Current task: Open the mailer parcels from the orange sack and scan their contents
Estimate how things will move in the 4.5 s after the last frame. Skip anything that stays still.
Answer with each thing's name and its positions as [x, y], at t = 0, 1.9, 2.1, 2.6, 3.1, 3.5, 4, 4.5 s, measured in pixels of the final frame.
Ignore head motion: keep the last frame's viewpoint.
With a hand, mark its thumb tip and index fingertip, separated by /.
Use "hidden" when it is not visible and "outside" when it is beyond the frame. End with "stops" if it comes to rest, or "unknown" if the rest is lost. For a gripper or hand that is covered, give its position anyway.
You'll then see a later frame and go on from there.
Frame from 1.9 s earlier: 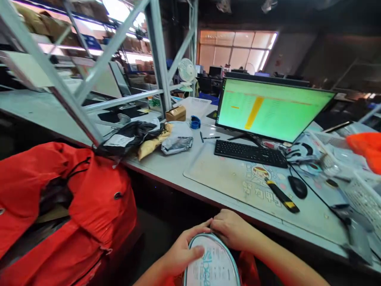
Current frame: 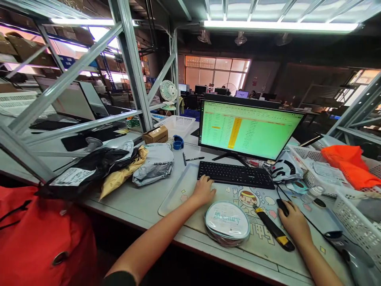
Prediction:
left hand: [214, 190]/[213, 182] [216, 185]/[213, 174] [215, 184]/[213, 173] [217, 184]/[213, 174] [219, 185]/[216, 174] [219, 185]/[216, 174] [221, 185]/[217, 174] [230, 231]/[235, 200]

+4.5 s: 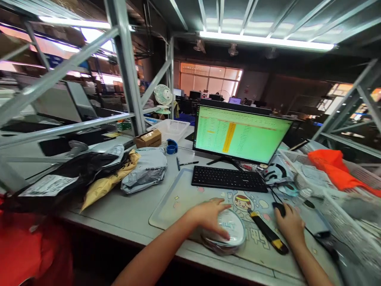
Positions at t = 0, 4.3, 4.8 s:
black mailer with white label: [63, 181] [196, 243] [193, 234]
black computer mouse: [280, 210] [281, 220] [283, 218]
left hand: [228, 241]/[231, 206] [164, 218]/[167, 209] [147, 231]/[151, 221]

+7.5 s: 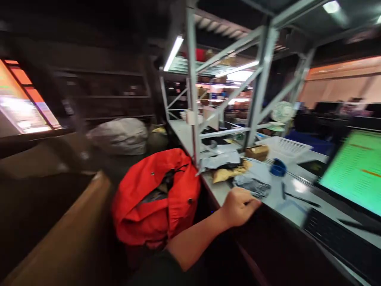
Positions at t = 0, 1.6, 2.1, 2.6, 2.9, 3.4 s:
black mailer with white label: [280, 245] outside outside outside outside outside
left hand: [260, 201]/[250, 210] [318, 235]/[299, 234] [330, 266]/[336, 277] [323, 256]/[321, 265] outside/[355, 280] [363, 265]/[333, 261]

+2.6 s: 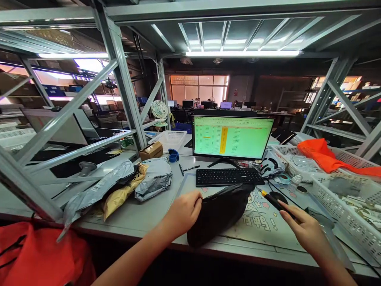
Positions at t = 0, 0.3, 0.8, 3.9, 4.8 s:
black mailer with white label: [219, 213] [219, 213] [214, 220] hidden hidden
black and yellow utility knife: [280, 206] [276, 214] [283, 222] stops
white and yellow bag printed 'beauty': hidden hidden [229, 213] [242, 225] [235, 228]
left hand: [199, 200]/[201, 206] [218, 195]/[212, 198] [211, 188]/[205, 197] [215, 224]/[212, 212] [235, 252]/[241, 238]
right hand: [286, 212]/[281, 202] [276, 215]/[276, 212] [235, 229]/[239, 239] unknown

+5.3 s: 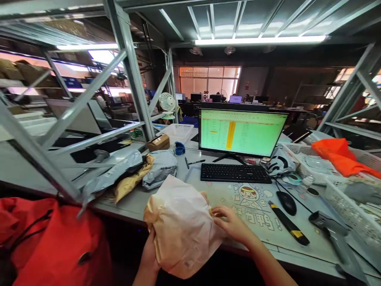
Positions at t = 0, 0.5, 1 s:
white and yellow bag printed 'beauty': [182, 226] [191, 230] [215, 266]
left hand: [162, 223]/[168, 218] [152, 230]/[150, 211] [224, 241]/[218, 246]
right hand: [215, 218]/[211, 209] [229, 219]/[228, 227] [228, 241]/[231, 251]

